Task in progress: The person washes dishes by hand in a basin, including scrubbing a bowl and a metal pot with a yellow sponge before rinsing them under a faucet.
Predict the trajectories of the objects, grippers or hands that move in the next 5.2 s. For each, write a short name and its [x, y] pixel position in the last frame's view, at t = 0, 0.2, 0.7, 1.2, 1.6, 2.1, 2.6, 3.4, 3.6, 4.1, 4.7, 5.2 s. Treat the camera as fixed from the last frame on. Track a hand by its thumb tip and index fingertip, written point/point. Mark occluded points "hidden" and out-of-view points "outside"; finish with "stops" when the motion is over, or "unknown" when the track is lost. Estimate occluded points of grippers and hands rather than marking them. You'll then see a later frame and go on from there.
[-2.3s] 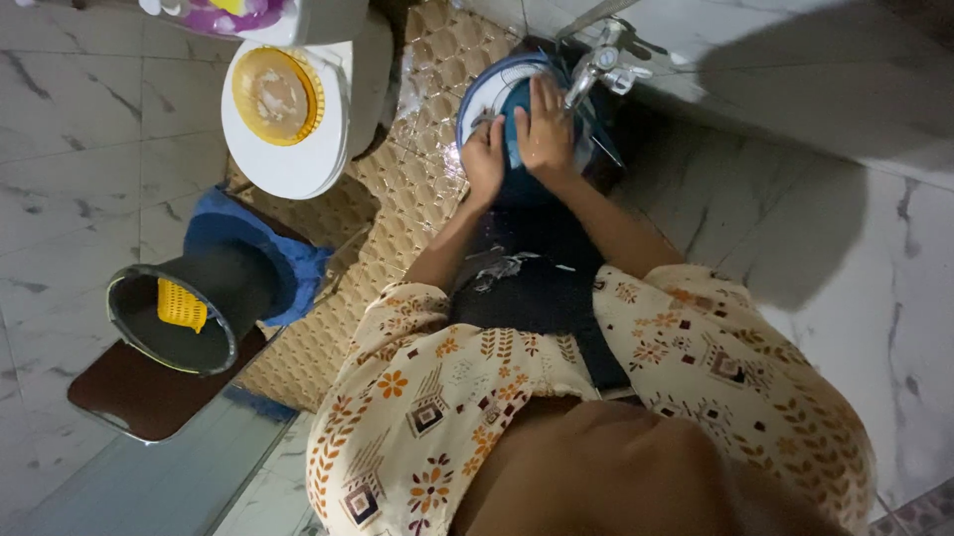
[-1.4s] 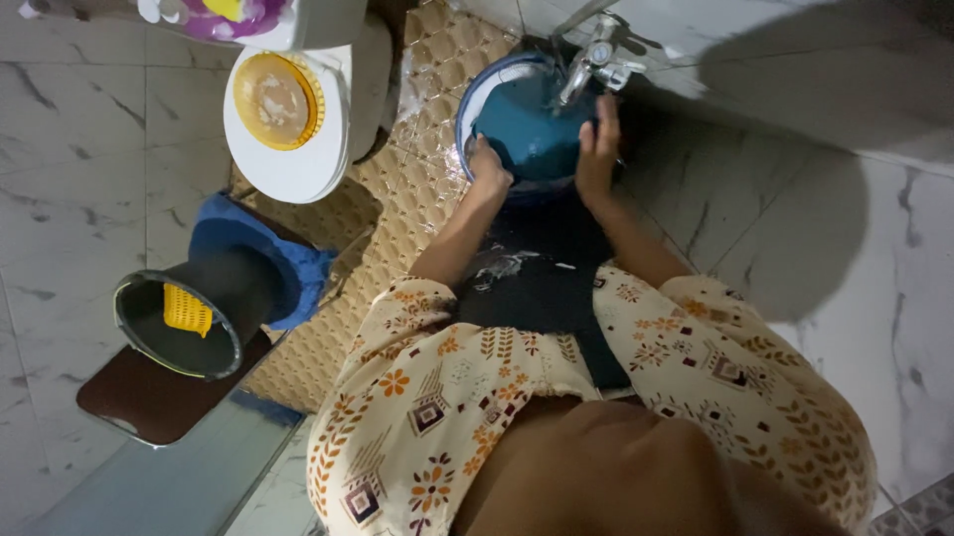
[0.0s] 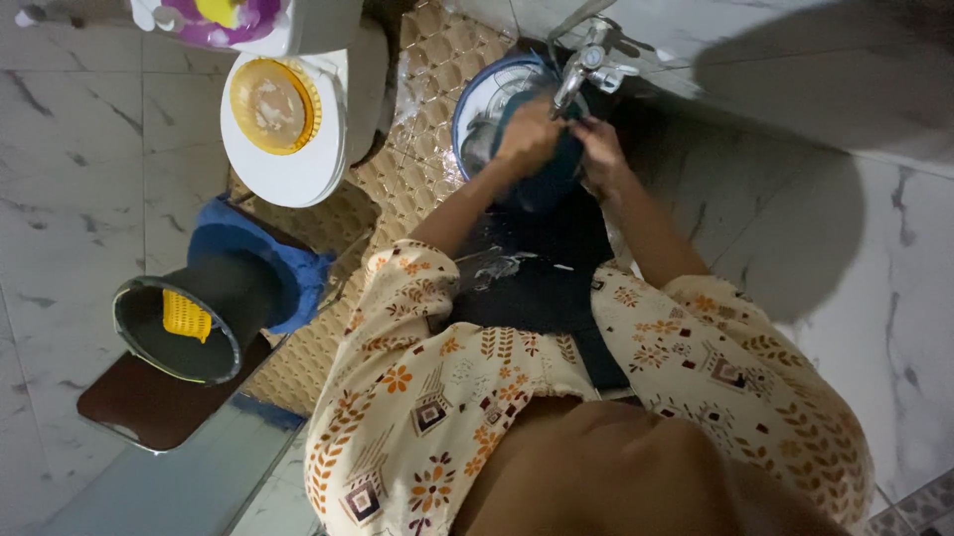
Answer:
teal square plastic bowl: [540, 149] [547, 147] [532, 134] [533, 166] [523, 153] [540, 117] [558, 142] [554, 167] [546, 154] [549, 137] [551, 150] [561, 157]
left hand: [558, 123]/[554, 111] [530, 104]/[513, 87] [483, 124]/[469, 109] [487, 155]/[477, 130] [507, 172]/[479, 120] [540, 136]/[520, 99] [531, 118]/[525, 99] [506, 172]/[499, 135] [527, 180]/[509, 135] [545, 121]/[536, 88] [507, 124]/[513, 103] [501, 126]/[504, 109]
right hand: [573, 121]/[564, 117] [558, 139]/[554, 123] [514, 192]/[509, 181] [504, 113]/[508, 117] [531, 88]/[525, 100] [547, 111]/[551, 117] [540, 178]/[549, 173] [516, 113]/[511, 123] [521, 109]/[526, 104] [557, 114]/[558, 110] [516, 211]/[521, 196] [512, 116]/[505, 120]

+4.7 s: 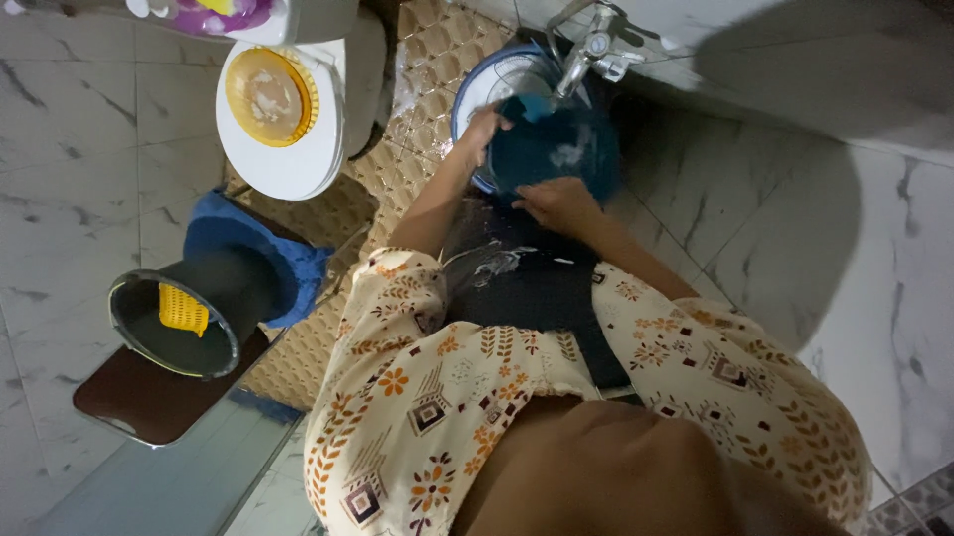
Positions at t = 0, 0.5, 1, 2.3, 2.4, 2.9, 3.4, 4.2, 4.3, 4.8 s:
teal square plastic bowl: [552, 149] [562, 156] [512, 133] [522, 141] [528, 140] [542, 142] [533, 139] [495, 120] [498, 119] [515, 148]
left hand: [507, 122]/[513, 101] [502, 124]/[504, 108] [460, 138]/[455, 115] [468, 122]/[475, 133] [466, 118]/[470, 128] [468, 137]/[473, 125] [481, 154]/[467, 124] [486, 134]/[457, 106] [489, 133]/[461, 104] [462, 142]/[477, 144]
right hand: [517, 209]/[522, 194] [513, 114]/[506, 118] [549, 121]/[549, 106] [562, 192]/[552, 185] [566, 200]/[557, 183] [492, 139]/[486, 133] [508, 111]/[501, 105] [522, 145]/[520, 141] [540, 121]/[537, 125] [517, 189]/[527, 183]

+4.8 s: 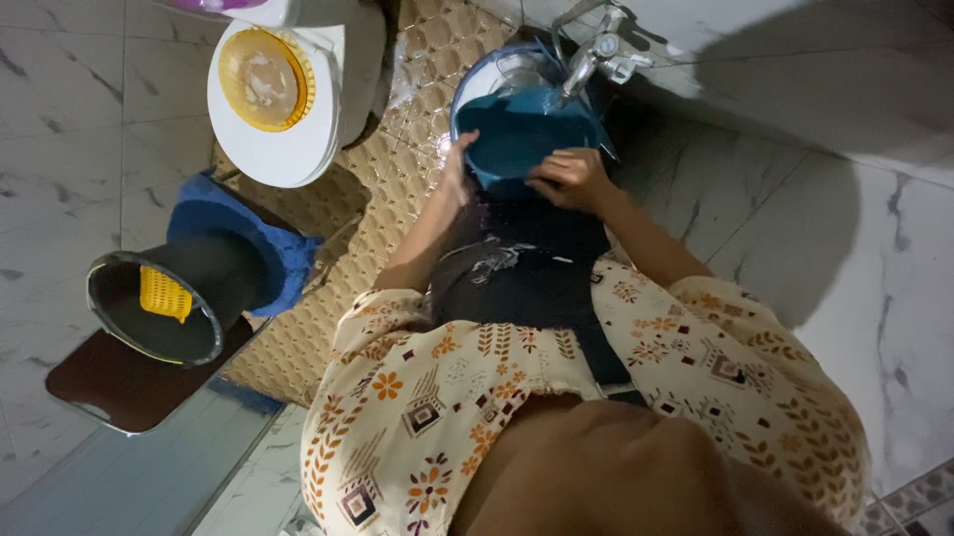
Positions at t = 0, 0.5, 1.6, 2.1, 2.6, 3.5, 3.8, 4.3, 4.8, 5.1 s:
teal square plastic bowl: [528, 140] [547, 150] [539, 125] [540, 114] [549, 148] [547, 123] [515, 112] [502, 118] [472, 111] [443, 162]
left hand: [473, 131]/[486, 134] [506, 154]/[487, 123] [490, 142]/[467, 109] [543, 138]/[530, 100] [532, 102]/[507, 87] [477, 147]/[482, 135] [459, 145]/[439, 119] [463, 147]/[431, 109] [457, 176]/[436, 128] [427, 218]/[425, 200]
right hand: [530, 182]/[539, 176] [563, 110]/[561, 113] [506, 200]/[504, 189] [577, 96]/[576, 100] [555, 115]/[560, 125] [488, 159]/[488, 158] [536, 160]/[543, 157] [588, 121]/[617, 78] [519, 149]/[551, 93] [504, 187]/[515, 143]

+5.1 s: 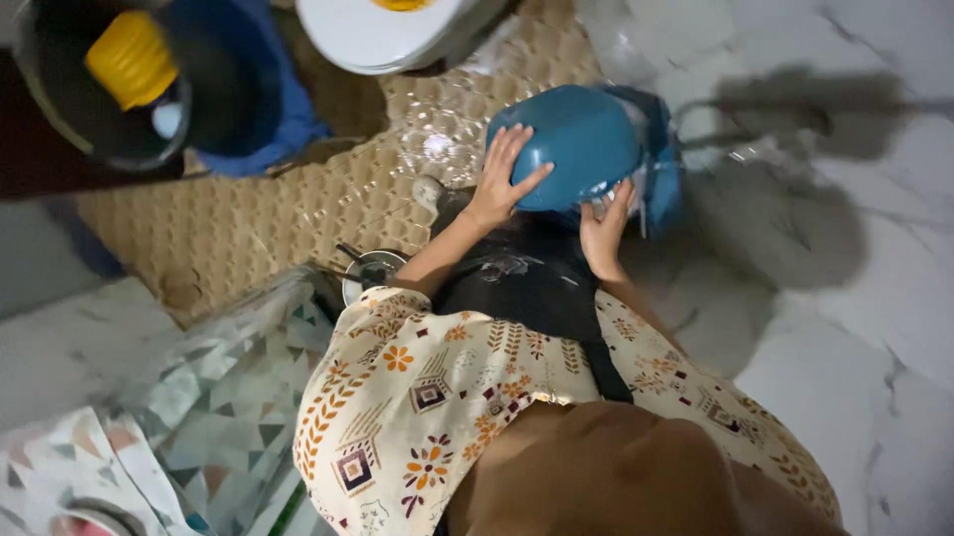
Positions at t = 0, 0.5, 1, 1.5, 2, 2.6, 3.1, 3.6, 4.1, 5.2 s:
teal square plastic bowl: [566, 146] [451, 184] [411, 220] [419, 234] [398, 224] [400, 231] [401, 236] [396, 205] [377, 168] [410, 162]
yellow square colander: [131, 60] [131, 60] [131, 60] [492, 119] [491, 143] [413, 218] [407, 233] [401, 212] [381, 174] [410, 161]
round yellow basket with translucent bowl: [402, 3] [402, 3] [402, 3] [402, 3] [402, 3] [402, 3] [402, 3] [486, 129] [472, 137] [509, 227]
left hand: [530, 181]/[551, 164] [406, 220]/[386, 195] [406, 272]/[395, 268] [413, 289]/[405, 292] [380, 279]/[367, 285] [352, 282]/[358, 261] [372, 272]/[377, 262] [391, 253]/[378, 255] [384, 217]/[364, 224] [395, 199]/[391, 196]
right hand: [586, 199]/[623, 169] [523, 201]/[524, 183] [513, 148]/[496, 147] [490, 138]/[480, 132] [488, 232]/[488, 216] [439, 260]/[460, 226] [442, 250]/[444, 222] [484, 143]/[503, 148] [477, 139]/[497, 145] [518, 232]/[526, 222]

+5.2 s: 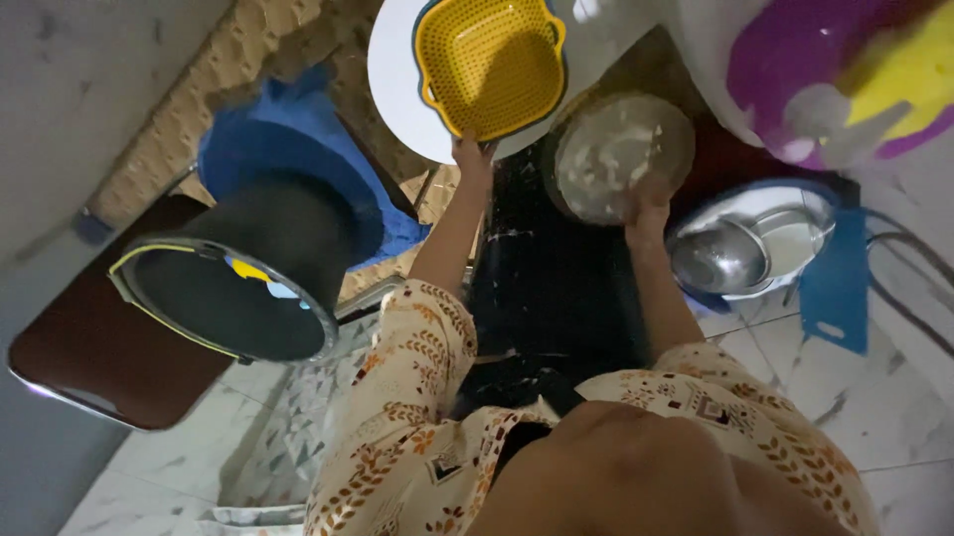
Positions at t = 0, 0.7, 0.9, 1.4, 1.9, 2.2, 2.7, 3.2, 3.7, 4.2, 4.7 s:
teal square plastic bowl: [490, 67] outside stops
yellow square colander: [490, 64] outside stops
round yellow basket with translucent bowl: [619, 158] [599, 223] [570, 255] [610, 296] [760, 272] [805, 272] [799, 259] [783, 260] [781, 230] [796, 194] [823, 199]
small steel bowl: [718, 259] [718, 259] [718, 259] [718, 259] [718, 259] [702, 123] [678, 127] [669, 151] [662, 133] [667, 136] [660, 139]
left hand: [469, 121]/[463, 113] [504, 137]/[525, 122] [501, 179]/[521, 150] [542, 164]/[554, 162] [678, 132]/[691, 153] [728, 137]/[757, 121] [720, 120]/[733, 116] [696, 134]/[702, 139] [680, 158]/[687, 160] [672, 160]/[691, 168] [656, 161]/[672, 163]
right hand: [636, 179]/[649, 159] [602, 226]/[623, 206] [583, 239]/[601, 226] [592, 263]/[620, 249] [692, 250]/[705, 244] [755, 266]/[763, 251] [731, 256]/[735, 243] [726, 266]/[729, 254] [725, 236]/[725, 221] [739, 206]/[749, 196] [764, 203]/[774, 201]

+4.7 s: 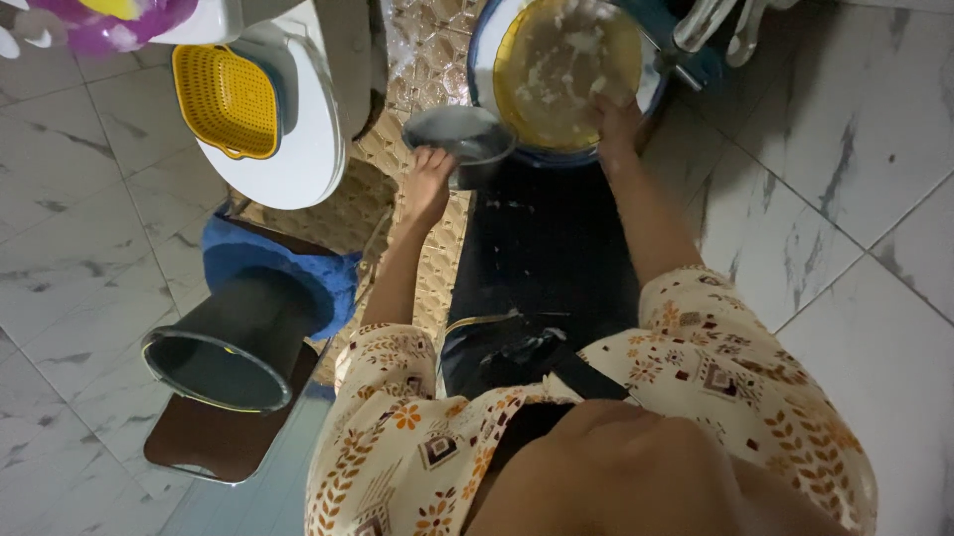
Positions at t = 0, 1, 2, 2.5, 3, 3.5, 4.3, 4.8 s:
round yellow basket with translucent bowl: [568, 71] [572, 68] [599, 107] [601, 130] [585, 113] [598, 105] [579, 74] [577, 66]
small steel bowl: [459, 143] [474, 151] [485, 104] [507, 86] [495, 80] [503, 95] [519, 122] [519, 122]
left hand: [442, 172]/[453, 162] [447, 161]/[456, 149] [511, 117]/[519, 104] [514, 84]/[521, 53] [512, 91]/[509, 62] [516, 106]/[516, 82] [511, 121]/[506, 81] [516, 128]/[506, 90]
right hand: [594, 92]/[610, 76] [601, 71]/[609, 57] [624, 123]/[627, 108] [619, 145]/[616, 139] [612, 129]/[611, 125] [615, 124]/[619, 111] [596, 93]/[604, 83] [604, 85]/[606, 75]

